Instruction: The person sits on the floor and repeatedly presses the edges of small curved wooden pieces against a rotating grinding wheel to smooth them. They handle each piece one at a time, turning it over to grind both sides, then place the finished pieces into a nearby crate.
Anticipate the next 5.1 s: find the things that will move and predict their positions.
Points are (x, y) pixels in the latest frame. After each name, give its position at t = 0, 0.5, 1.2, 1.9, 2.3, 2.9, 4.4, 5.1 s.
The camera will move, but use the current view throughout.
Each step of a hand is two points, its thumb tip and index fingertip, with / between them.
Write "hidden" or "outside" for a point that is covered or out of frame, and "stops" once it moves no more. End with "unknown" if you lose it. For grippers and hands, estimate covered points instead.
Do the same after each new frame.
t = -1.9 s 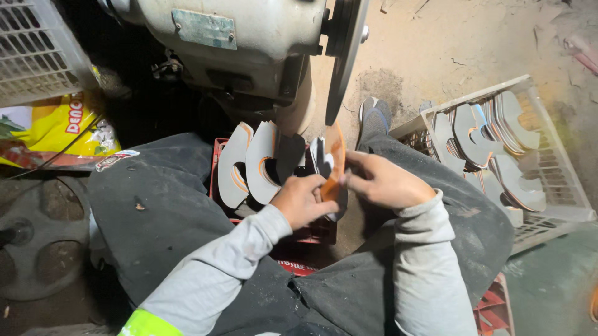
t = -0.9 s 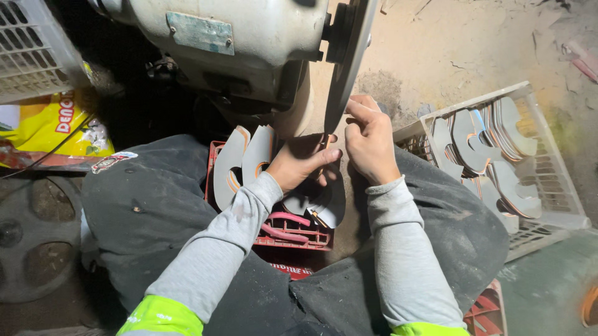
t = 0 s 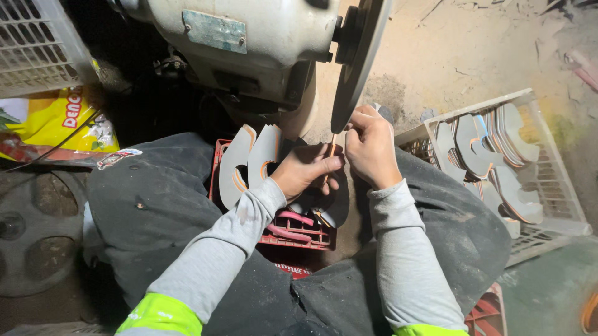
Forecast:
orange curved piece: (334, 145) (333, 147) (327, 150) (329, 148) (330, 148) (330, 150) (335, 160) (354, 140)
left hand: (338, 161)/(342, 159) (333, 190)/(331, 169) (333, 179)/(335, 163) (331, 183)/(333, 160) (330, 188)/(330, 164) (329, 196)/(327, 173) (314, 200)/(315, 167) (344, 187)/(336, 155)
right hand: (354, 130)/(342, 120) (358, 152)/(345, 145) (350, 142)/(342, 136) (351, 146)/(342, 140) (351, 151)/(341, 138) (354, 164)/(341, 152) (369, 153)/(350, 146) (351, 154)/(357, 149)

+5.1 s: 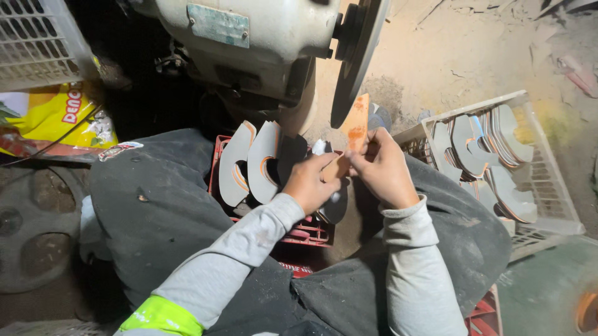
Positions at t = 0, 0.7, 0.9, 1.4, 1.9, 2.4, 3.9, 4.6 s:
orange curved piece: (355, 135) (326, 145) (330, 156) (333, 150) (349, 173) (330, 179) (340, 183) (340, 183)
gray and white curved piece: (292, 151) (292, 151) (292, 151) (292, 151) (292, 151) (285, 157) (340, 134) (330, 136)
left hand: (345, 182)/(337, 151) (326, 174)/(331, 166) (313, 196)/(313, 169) (329, 181)/(337, 157) (321, 197)/(315, 168) (291, 159)/(283, 138) (332, 177)/(332, 158) (331, 163)/(333, 147)
right hand: (352, 150)/(357, 144) (341, 144)/(331, 122) (355, 165)/(337, 153) (352, 140)/(343, 122) (353, 158)/(352, 149) (335, 165)/(341, 158) (345, 122)/(344, 111) (349, 119)/(341, 103)

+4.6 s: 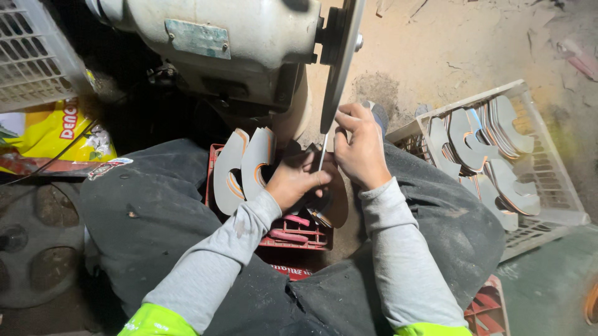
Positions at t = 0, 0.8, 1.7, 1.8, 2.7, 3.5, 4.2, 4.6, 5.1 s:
gray and white curved piece: (323, 152) (325, 138) (332, 137) (326, 143) (333, 141) (341, 163) (323, 143) (322, 143) (324, 147)
left hand: (327, 177)/(330, 159) (330, 153)/(332, 150) (330, 175)/(331, 163) (328, 165)/(329, 162) (331, 185)/(327, 172) (354, 224)/(335, 201) (339, 164)/(333, 146) (336, 160)/(331, 143) (330, 196)/(316, 165)
right hand: (344, 132)/(334, 115) (342, 117)/(328, 100) (343, 134)/(337, 124) (341, 127)/(333, 109) (344, 140)/(337, 130) (356, 180)/(350, 152) (350, 124)/(334, 99) (347, 126)/(330, 102) (350, 142)/(337, 140)

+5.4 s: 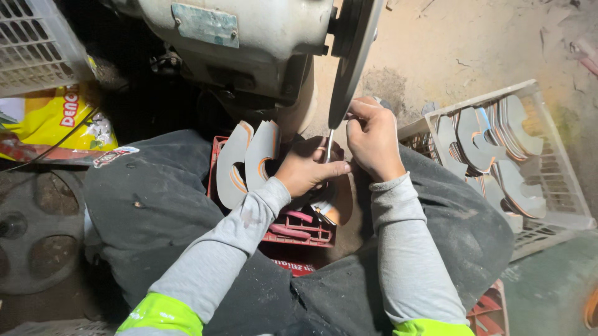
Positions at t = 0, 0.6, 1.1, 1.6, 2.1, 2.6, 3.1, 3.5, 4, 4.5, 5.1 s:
gray and white curved piece: (330, 146) (320, 164) (324, 148) (324, 154) (327, 147) (323, 162) (325, 155) (329, 145) (324, 148) (350, 155) (328, 139)
left hand: (346, 167)/(339, 156) (334, 206)/(321, 181) (342, 168)/(334, 161) (332, 198)/(322, 167) (340, 171)/(329, 159) (321, 203)/(306, 168) (335, 194)/(330, 152) (340, 186)/(334, 165) (329, 195)/(322, 160) (317, 177)/(303, 164) (329, 166)/(332, 151)
right hand: (356, 119)/(342, 107) (349, 158)/(332, 147) (351, 122)/(335, 108) (352, 152)/(338, 150) (353, 119)/(338, 108) (357, 165)/(343, 163) (353, 138)/(346, 132) (352, 139)/(341, 127) (352, 145)/(334, 131) (375, 165)/(370, 159) (341, 125)/(335, 111)

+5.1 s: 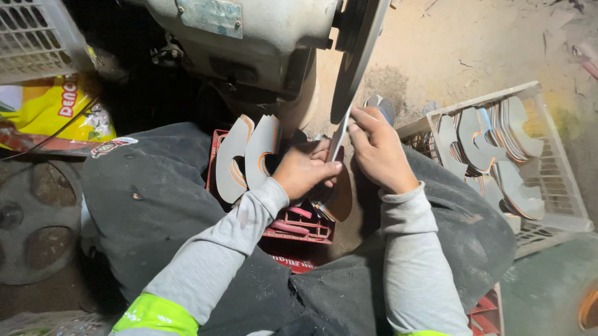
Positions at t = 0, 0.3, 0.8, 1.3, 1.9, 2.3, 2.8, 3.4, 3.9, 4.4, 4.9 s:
gray and white curved piece: (338, 138) (333, 135) (338, 152) (336, 136) (340, 174) (338, 162) (335, 169) (338, 186) stops
gray and white curved piece: (296, 153) (296, 153) (296, 153) (296, 153) (296, 153) (296, 153) (296, 153) (285, 167) (287, 165) (306, 178) (345, 145)
left hand: (338, 166)/(341, 150) (336, 147)/(339, 139) (327, 192)/(324, 165) (339, 155)/(336, 153) (315, 190)/(319, 162) (308, 153)/(307, 145) (303, 156)/(297, 148) (295, 150)/(286, 137) (293, 151)/(283, 138) (298, 184)/(300, 170) (328, 189)/(332, 156)
right hand: (353, 125)/(347, 110) (354, 118)/(339, 98) (359, 162)/(341, 146) (358, 116)/(344, 89) (389, 168)/(385, 125) (361, 176)/(359, 163) (346, 178)/(350, 162) (298, 197)/(298, 189) (288, 204)/(296, 178) (314, 200)/(323, 165) (338, 172)/(360, 130)

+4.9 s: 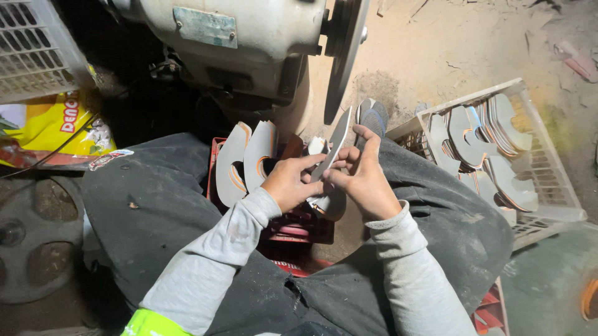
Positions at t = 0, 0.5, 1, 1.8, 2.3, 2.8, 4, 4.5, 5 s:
gray and white curved piece: (336, 145) (327, 135) (324, 136) (326, 132) (333, 133) (323, 135) (322, 139) (331, 162) (332, 135)
left hand: (324, 190)/(326, 158) (329, 158)/(329, 139) (329, 165)/(329, 143) (327, 154)/(330, 138) (320, 178)/(316, 152) (323, 158)/(325, 146) (326, 166)/(328, 146) (350, 219)/(335, 191) (336, 174)/(331, 149)
right hand: (332, 173)/(352, 131) (343, 118)/(337, 91) (347, 121)/(335, 97) (347, 107)/(334, 89) (354, 129)/(341, 116) (344, 110)/(333, 91) (342, 121)/(331, 107) (357, 179)/(349, 159) (363, 112)/(351, 110)

